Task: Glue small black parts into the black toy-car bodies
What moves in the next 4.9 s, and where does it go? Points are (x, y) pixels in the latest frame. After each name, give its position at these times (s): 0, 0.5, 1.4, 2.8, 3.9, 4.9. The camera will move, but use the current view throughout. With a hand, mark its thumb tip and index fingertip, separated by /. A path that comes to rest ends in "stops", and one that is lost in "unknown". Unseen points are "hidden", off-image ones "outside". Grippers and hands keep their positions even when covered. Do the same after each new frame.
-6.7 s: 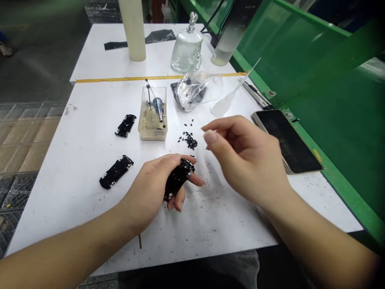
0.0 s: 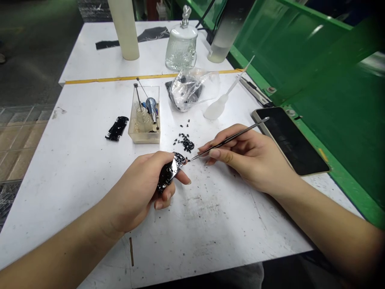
black toy-car body: (170, 171) (169, 170) (184, 185) (182, 188) (171, 178) (165, 174)
metal tweezers: (230, 139) (230, 140) (261, 148) (276, 129) (234, 150) (234, 150)
thin metal pin tool with dark knob: (138, 98) (138, 98) (138, 98) (138, 98) (212, 3) (232, 135)
left hand: (174, 152)/(186, 173) (173, 150)/(187, 176) (196, 178)/(203, 191) (192, 171)/(202, 193) (180, 160)/(193, 177) (176, 153)/(189, 169)
right hand: (206, 152)/(213, 145) (206, 152)/(214, 145) (222, 165)/(237, 156) (246, 163)/(244, 144) outside/(194, 39) (246, 122)/(224, 133)

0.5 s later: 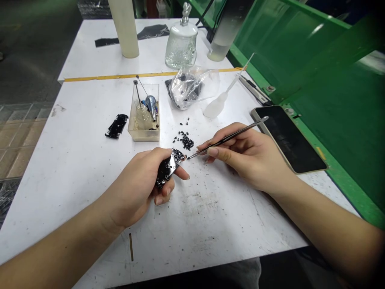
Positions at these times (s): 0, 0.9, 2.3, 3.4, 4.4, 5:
black toy-car body: (169, 168) (183, 182) (181, 185) (171, 175) (165, 172) (182, 175)
metal tweezers: (229, 137) (259, 144) (275, 126) (233, 147) stops
thin metal pin tool with dark knob: (138, 96) (138, 96) (138, 96) outside (230, 132) (142, 74)
left hand: (173, 147)/(186, 173) (196, 175)/(202, 188) (191, 168)/(201, 189) (180, 158)/(192, 174) (176, 151)/(189, 167) (181, 163)/(193, 175)
right hand: (205, 150)/(213, 143) (221, 162)/(235, 153) (245, 161)/(243, 142) outside/(193, 35) (244, 119)/(223, 129) (135, 64)/(141, 85)

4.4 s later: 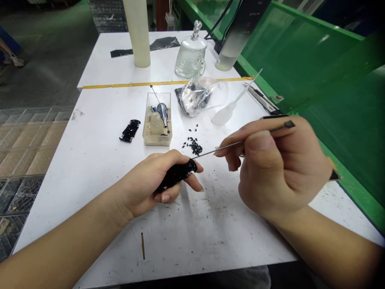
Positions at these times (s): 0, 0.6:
black toy-car body: (177, 175) (193, 178)
thin metal pin tool with dark knob: (244, 141) (160, 86)
left hand: (188, 156)/(200, 171) (192, 167)/(204, 179)
right hand: (257, 130)/(237, 139) (155, 78)/(159, 96)

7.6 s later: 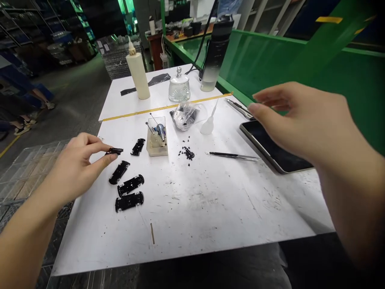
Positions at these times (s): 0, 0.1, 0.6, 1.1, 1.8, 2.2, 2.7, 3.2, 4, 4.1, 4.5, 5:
black toy-car body: (114, 151) (135, 157) (184, 170) (182, 174) (185, 180) (185, 180) (185, 181) (184, 180) (185, 182) (184, 182) (185, 184) (183, 180)
white glue squeeze bottle: (208, 126) (208, 126) (223, 120) (224, 123) (227, 130) (225, 132) (224, 133) (230, 104) (217, 124) stops
metal tweezers: (232, 155) (232, 155) (232, 155) (232, 155) (232, 155) (232, 155) (232, 155) (232, 155) (231, 156) (232, 156) (221, 122) (218, 135)
left hand: (121, 156)/(117, 155) (141, 159)/(140, 158) (192, 171)/(175, 181) (188, 170)/(192, 180) (191, 173)/(198, 184) (192, 173)/(200, 189) (192, 174)/(200, 191) (190, 172)/(196, 185) (192, 173)/(196, 178) (192, 174)/(195, 178) (191, 175)/(193, 180) (189, 177)/(190, 177)
right hand: (247, 107)/(252, 101) (229, 112)/(240, 103) (212, 111)/(215, 123) unknown

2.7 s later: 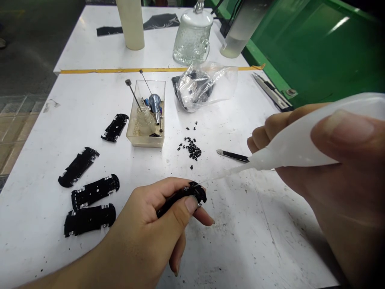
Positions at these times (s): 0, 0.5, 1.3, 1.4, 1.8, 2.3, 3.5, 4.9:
black toy-car body: (183, 197) (183, 198) (184, 202) (184, 202) (184, 206) (181, 195) (170, 189) (163, 189)
white glue squeeze bottle: (312, 135) (306, 68) (246, 109) stops
metal tweezers: (244, 159) (244, 159) (248, 158) (249, 158) (275, 105) (248, 128) (257, 141) (288, 147)
tiny black part: hidden hidden hidden hidden hidden hidden (197, 166) (218, 180)
left hand: (198, 191)/(205, 217) (197, 189)/(200, 204) (199, 192)/(202, 196) (200, 192)/(202, 197) (196, 192)/(196, 198) (192, 192)/(191, 191) (187, 174)/(186, 175) (182, 177)/(185, 172)
right hand: (281, 115)/(273, 142) (276, 82)/(271, 87) (255, 154)/(262, 151) (256, 162)/(257, 160) (231, 125)/(243, 112) (213, 132)/(220, 129) (224, 151)/(234, 147) (242, 166)/(246, 160)

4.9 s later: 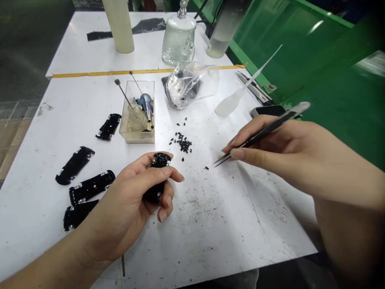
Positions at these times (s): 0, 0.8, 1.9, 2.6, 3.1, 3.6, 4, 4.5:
black toy-car body: (156, 178) (161, 179) (164, 184) (175, 194) (178, 196) (177, 197) (175, 205) (173, 207)
metal tweezers: (262, 133) (263, 163) hidden hidden hidden hidden hidden (248, 152)
tiny black part: (206, 168) (205, 171) hidden (185, 174) hidden hidden hidden hidden
left hand: (173, 166)/(176, 162) (180, 167)/(179, 165) (189, 171)/(185, 173) (194, 189)/(202, 193) (194, 192)/(205, 199) (192, 195)/(204, 199) (190, 175)/(207, 202) (188, 180)/(204, 204)
right hand: (225, 152)/(229, 147) (226, 161)/(234, 162) (211, 174)/(222, 170) (215, 149)/(226, 145) (215, 161)/(227, 158) (214, 164)/(229, 160) (215, 164)/(230, 165) (234, 161)/(243, 154)

